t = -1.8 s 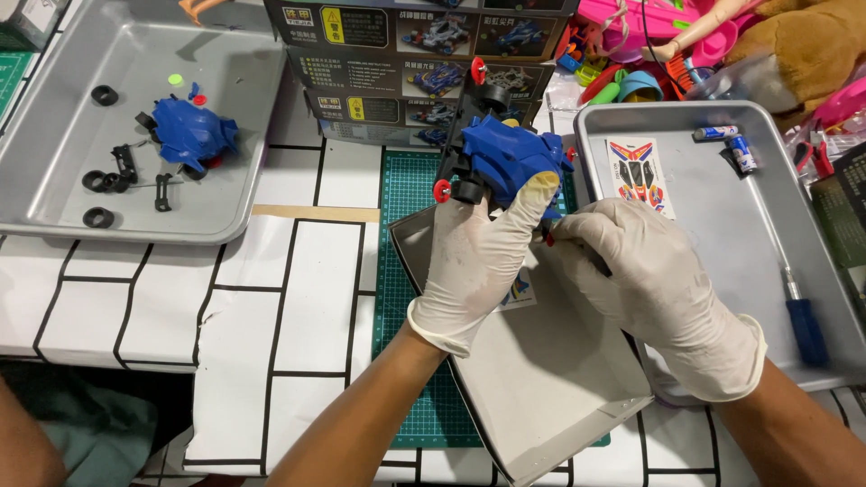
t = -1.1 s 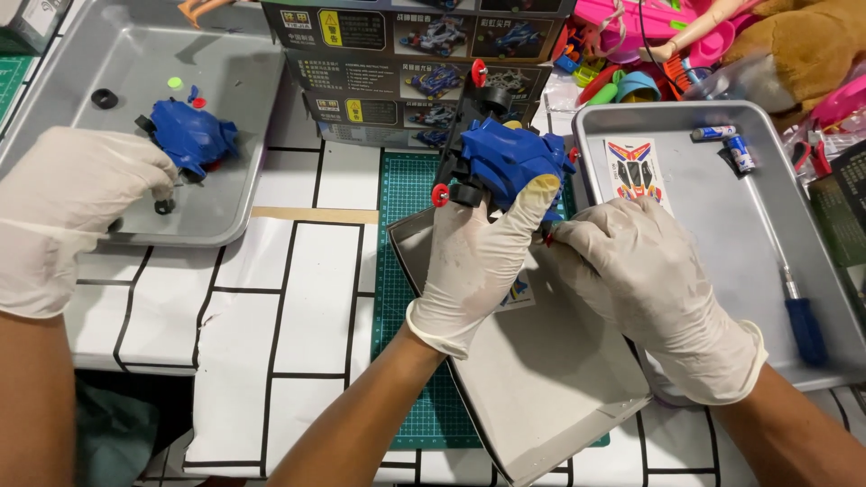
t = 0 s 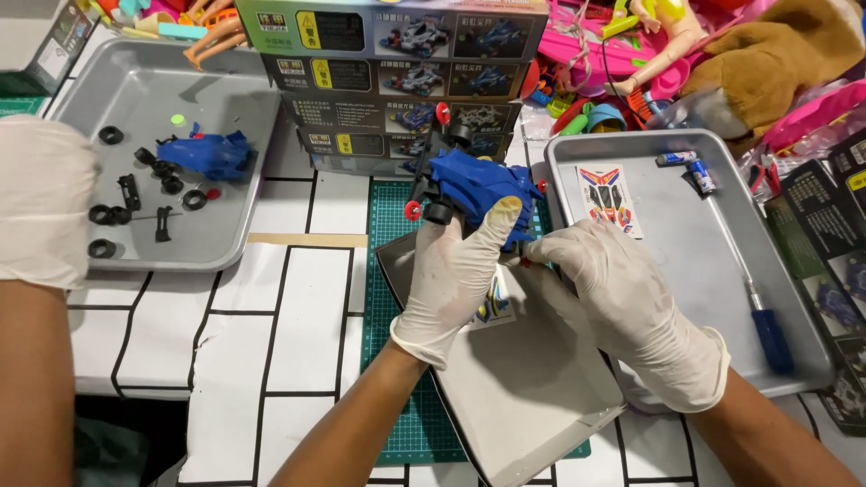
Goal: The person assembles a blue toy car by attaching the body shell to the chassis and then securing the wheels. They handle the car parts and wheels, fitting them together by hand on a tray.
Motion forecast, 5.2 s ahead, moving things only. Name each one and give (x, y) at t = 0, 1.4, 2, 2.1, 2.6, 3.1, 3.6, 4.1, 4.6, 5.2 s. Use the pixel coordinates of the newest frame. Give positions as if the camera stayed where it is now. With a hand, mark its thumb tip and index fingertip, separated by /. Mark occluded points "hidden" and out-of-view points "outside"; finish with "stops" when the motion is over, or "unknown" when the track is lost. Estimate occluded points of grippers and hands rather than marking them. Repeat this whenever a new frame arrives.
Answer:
blue toy car: (479, 187) (490, 204) (478, 260) (485, 293) (488, 333) (481, 333) (481, 333) (481, 333) (491, 357) (510, 331)
grey cardboard box base: (511, 358) (511, 358) (511, 358) (511, 358) (511, 358) (511, 358) (511, 358) (520, 347) (519, 349) (544, 328)
blue and white sticker sheet: (492, 303) (492, 303) (492, 303) (492, 303) (492, 303) (492, 303) (492, 303) (492, 303) (502, 276) (537, 246)
left hand: (514, 201)/(505, 178) (521, 215)/(497, 202) (529, 292)/(492, 261) (540, 330)/(499, 292) (506, 325)/(461, 337) (423, 321)/(388, 313) (416, 283)/(388, 261) (405, 225)/(408, 221) (390, 202)/(391, 193) (418, 279)/(385, 233)
right hand: (531, 268)/(533, 252) (564, 238)/(566, 212) (548, 245)/(546, 222) (542, 258)/(540, 235) (523, 277)/(538, 261) (528, 278)/(543, 275) (532, 284)/(545, 281) (535, 287)/(545, 276) (532, 267)/(543, 261) (584, 209)/(559, 212)

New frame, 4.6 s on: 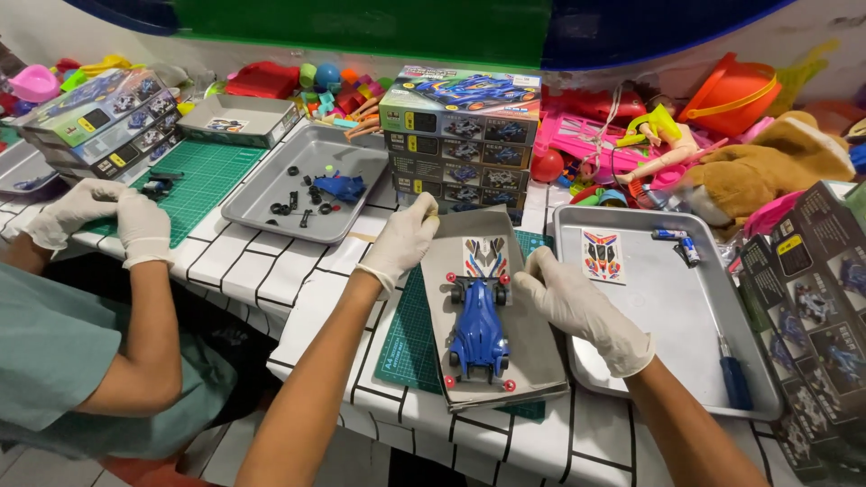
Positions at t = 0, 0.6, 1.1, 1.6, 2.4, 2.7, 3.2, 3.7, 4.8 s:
blue toy car: (479, 329) (489, 302) (361, 345) (395, 350) hidden hidden hidden hidden hidden
grey cardboard box base: (490, 308) (500, 285) (366, 322) (394, 334) (423, 382) hidden hidden hidden hidden
printed toy car box lid: hidden (513, 386) (498, 320) (437, 264) (466, 295) (460, 317) (461, 306) (462, 310) (447, 325)
blue and white sticker sheet: (486, 260) (500, 233) (377, 275) (397, 288) hidden hidden hidden hidden hidden
left hand: (434, 219)/(436, 215) (434, 249)/(425, 232) (323, 300)/(312, 272) (344, 311)/(340, 280) (390, 301)/(405, 278) (383, 352)/(387, 301) (423, 396)/(422, 343) (438, 406)/(428, 351) (381, 389)/(378, 349)
right hand: (518, 272)/(531, 276) (557, 238)/(546, 244) (535, 305)/(534, 287) (469, 317)/(473, 237) (443, 374)/(436, 321) (467, 437)/(468, 337) (499, 390)/(490, 331) (487, 412)/(483, 349) (507, 421)/(521, 363)

